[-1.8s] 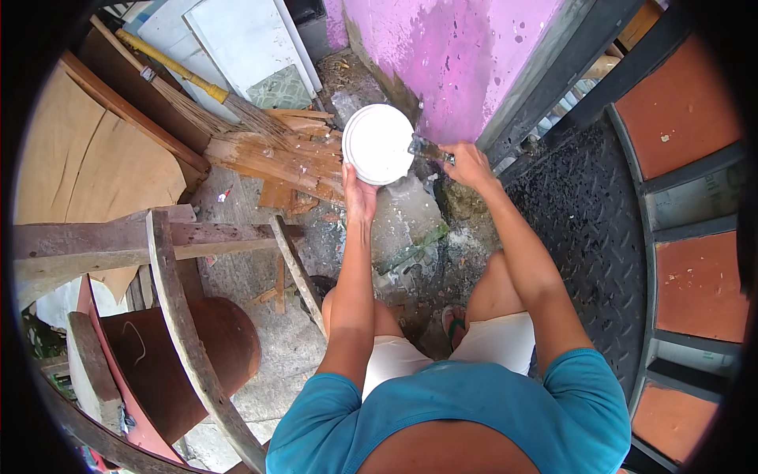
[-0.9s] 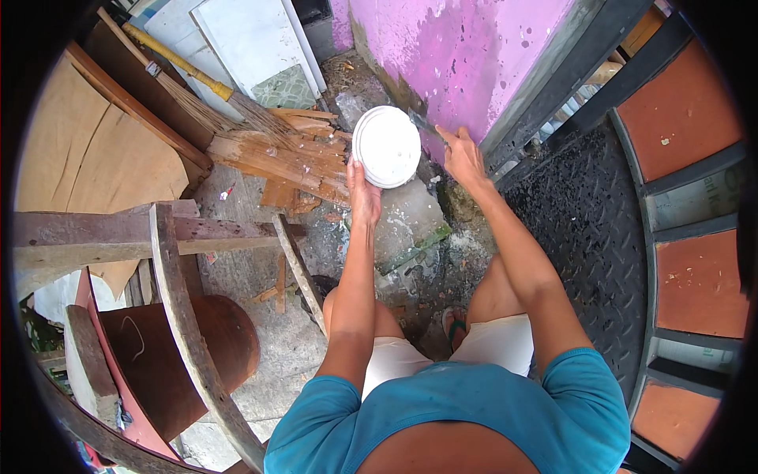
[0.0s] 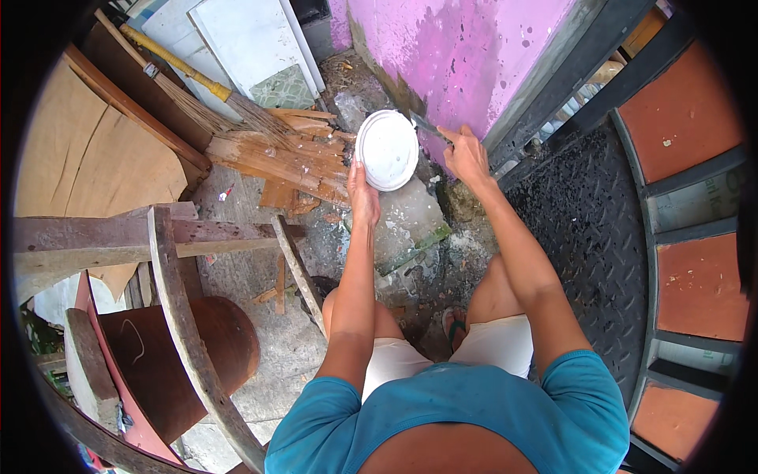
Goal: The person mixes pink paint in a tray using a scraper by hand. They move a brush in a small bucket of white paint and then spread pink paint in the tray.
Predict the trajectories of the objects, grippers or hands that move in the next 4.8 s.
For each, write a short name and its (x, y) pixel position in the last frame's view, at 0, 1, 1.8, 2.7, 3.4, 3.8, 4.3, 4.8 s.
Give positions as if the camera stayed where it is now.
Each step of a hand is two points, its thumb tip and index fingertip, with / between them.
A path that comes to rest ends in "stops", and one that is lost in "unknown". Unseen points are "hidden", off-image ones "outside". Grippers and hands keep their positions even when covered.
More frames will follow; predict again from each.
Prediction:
round white plastic lid: (387, 149) (377, 148) (373, 145) (371, 141) (373, 161) (392, 161) stops
paint-stained metal scraper: (434, 130) (429, 161) (428, 169) (425, 146) (428, 150) (414, 153) (426, 147) (431, 144)
left hand: (359, 162)/(361, 149) (346, 161)/(348, 150) (346, 163)/(352, 152) (341, 165)/(347, 152) (342, 171)/(345, 166) (372, 169)/(374, 162) stops
right hand: (450, 150)/(441, 129) (441, 167)/(435, 150) (439, 175)/(437, 162) (441, 161)/(438, 145) (434, 161)/(432, 149) (420, 164)/(412, 151) (430, 150)/(427, 135) (435, 150)/(433, 133)

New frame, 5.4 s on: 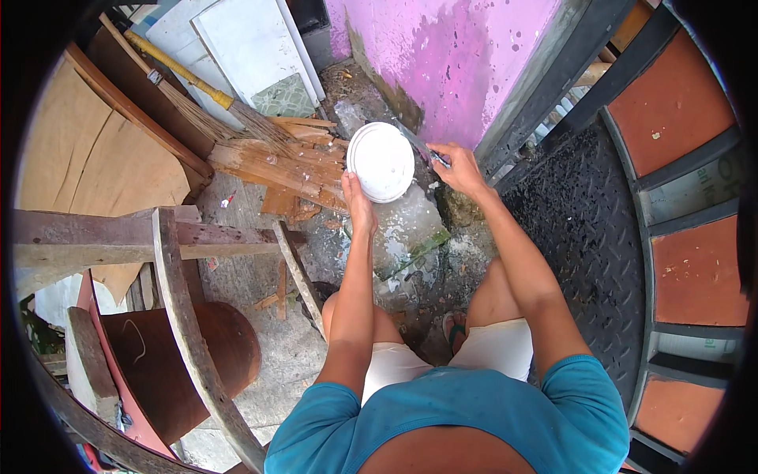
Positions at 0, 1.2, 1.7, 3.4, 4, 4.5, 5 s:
round white plastic lid: (380, 161) (375, 157) (373, 158) (359, 147) (359, 147) (355, 152) (365, 158)
paint-stained metal scraper: (425, 147) (431, 144) (430, 143) (415, 192) (425, 189) (404, 177) (427, 180)
left hand: (351, 173)/(355, 164) (342, 169)/(347, 160) (340, 170)/(344, 160) (324, 174)/(326, 162) stops
right hand: (437, 161)/(432, 145) (445, 160)/(438, 144) (445, 161)/(439, 144) (421, 192)/(418, 186) (430, 195)/(426, 186) (419, 189)/(413, 175) (450, 186)/(436, 171)

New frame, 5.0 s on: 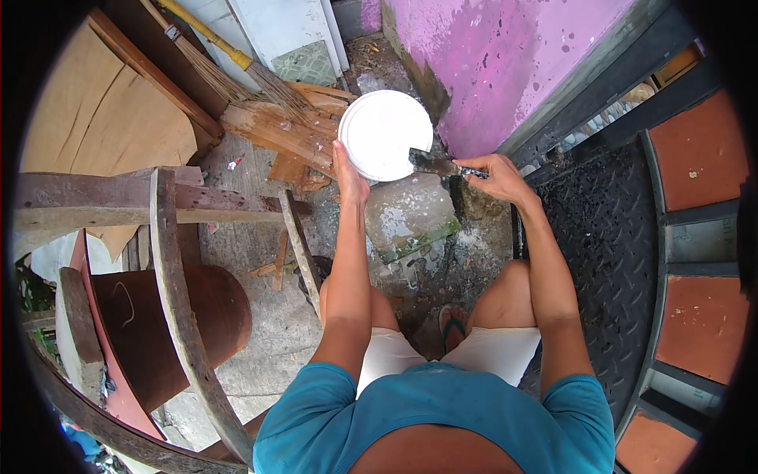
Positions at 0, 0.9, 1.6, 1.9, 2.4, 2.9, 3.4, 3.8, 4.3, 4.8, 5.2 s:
round white plastic lid: (385, 135) (395, 135) (398, 136) (399, 135) (404, 136) (417, 146) (381, 140) (377, 138) (368, 138) (386, 140) (388, 139)
paint-stained metal scraper: (448, 167) (438, 168) (436, 171) (416, 168) (404, 153) (412, 142) (451, 148) (434, 168) (417, 172) (426, 144) (440, 155)
left hand: (336, 142)/(349, 133) (344, 142)/(359, 131) (344, 143)/(361, 132) (349, 146)/(369, 132) (359, 147)/(377, 134) (369, 153)/(387, 138) (333, 147)/(357, 129) (328, 151)/(350, 130) (323, 154)/(344, 133) (337, 151)/(358, 134) (342, 148)/(363, 133)
right hand: (471, 177)/(459, 160) (464, 180)/(451, 162) (463, 183)/(449, 166) (442, 179)/(430, 163) (424, 172)/(420, 154) (425, 163)/(425, 145) (465, 165)/(465, 148) (452, 181)/(448, 167) (431, 179)/(430, 171) (438, 161)/(436, 149) (456, 165)/(456, 151)

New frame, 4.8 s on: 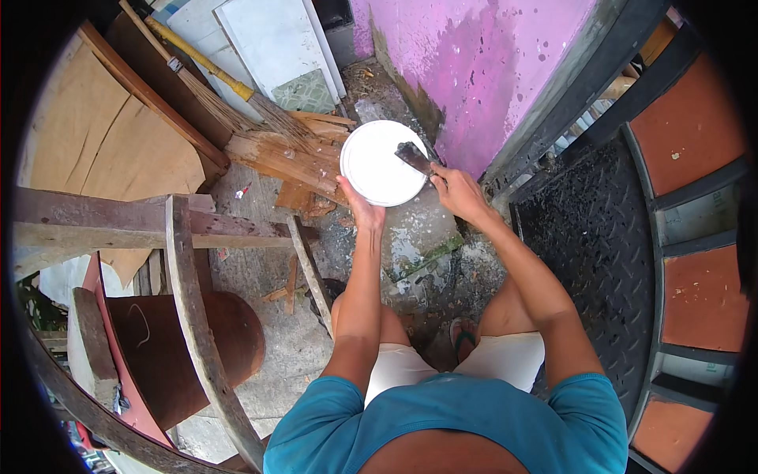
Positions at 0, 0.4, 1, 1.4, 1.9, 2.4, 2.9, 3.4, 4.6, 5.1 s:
round white plastic lid: (384, 164) (386, 162) (391, 164) (403, 168) (403, 171) (417, 180) (409, 172) (409, 174) (411, 177) (415, 178)
paint-stained metal scraper: (422, 164) (436, 173) (442, 170) (448, 158) (449, 162) (435, 166) (457, 132) (457, 146) (455, 163) (455, 148)
left hand: (338, 177)/(357, 159) (343, 174)/(362, 159) (348, 173)/(365, 161) (354, 171)/(372, 160) (354, 169)/(371, 160) (371, 168)/(392, 169) (369, 165)/(385, 163) (367, 166)/(386, 160) (393, 168)/(397, 167) (391, 168)/(397, 167)
right hand: (434, 179)/(432, 168) (452, 181)/(451, 168) (458, 179)/(455, 165) (462, 173)/(460, 160) (465, 176)/(462, 162) (456, 178)/(449, 161) (467, 160)/(464, 144) (476, 163)/(471, 147) (468, 173)/(457, 158) (471, 165)/(463, 149)

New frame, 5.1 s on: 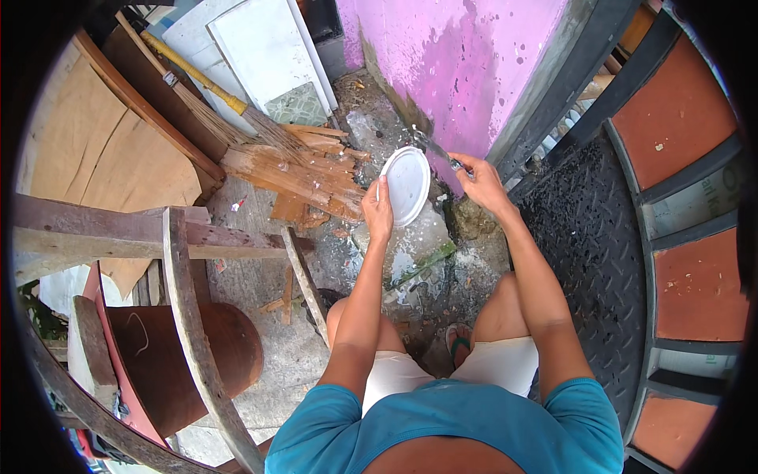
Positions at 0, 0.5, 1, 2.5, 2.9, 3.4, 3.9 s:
round white plastic lid: (405, 186) (405, 185) (406, 186) (422, 239) (413, 201) (416, 184) (423, 185)
paint-stained metal scraper: (443, 155) (449, 157) (453, 164) (429, 202) (449, 154) (445, 156) (431, 163)
left hand: (381, 177)/(387, 177) (372, 175)/(385, 173) (363, 175)/(382, 172) (375, 178)/(410, 205) (372, 174)/(399, 182) (373, 177)/(398, 171) (376, 176)/(402, 169)
right hand: (459, 171)/(451, 156) (462, 170)/(456, 157) (470, 176)/(465, 165) (446, 204)/(440, 195) (459, 159)/(454, 152) (461, 171)/(454, 159) (450, 182)/(440, 171)

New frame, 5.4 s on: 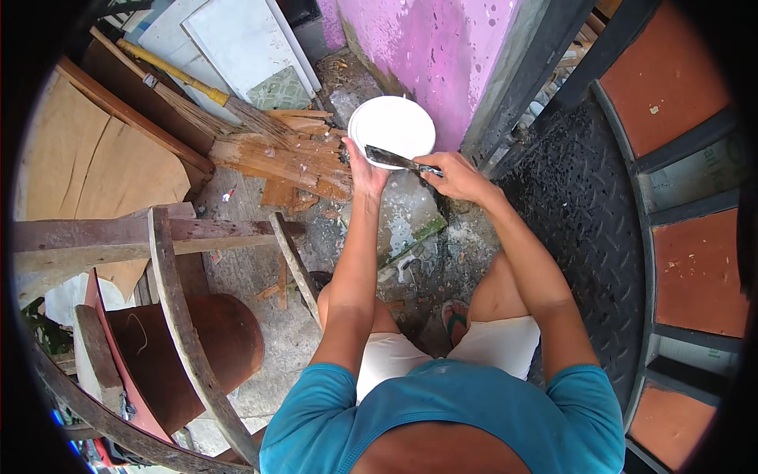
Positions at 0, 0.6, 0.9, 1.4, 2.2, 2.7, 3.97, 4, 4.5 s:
round white plastic lid: (392, 132) (370, 129) (390, 124) (389, 130) (398, 159) (383, 163) (393, 152) (389, 152) (401, 145)
paint-stained metal scraper: (404, 162) (416, 156) (402, 155) (421, 119) (393, 163) (386, 151) (389, 145) (386, 152) (432, 119)
left hand: (344, 135)/(372, 119) (328, 141)/(352, 126) (338, 135)/(362, 119) (342, 141)/(366, 125) (329, 183)/(334, 179) (341, 177)/(348, 179) (356, 160)/(378, 150) (354, 160)/(375, 150) (368, 126)/(377, 128)
right hand: (427, 174)/(417, 160) (439, 164)/(426, 146) (425, 166)/(411, 150) (439, 138)/(436, 117) (418, 166)/(414, 155) (417, 161)/(410, 148) (402, 164)/(396, 155) (403, 166)/(397, 157) (436, 140)/(444, 124)

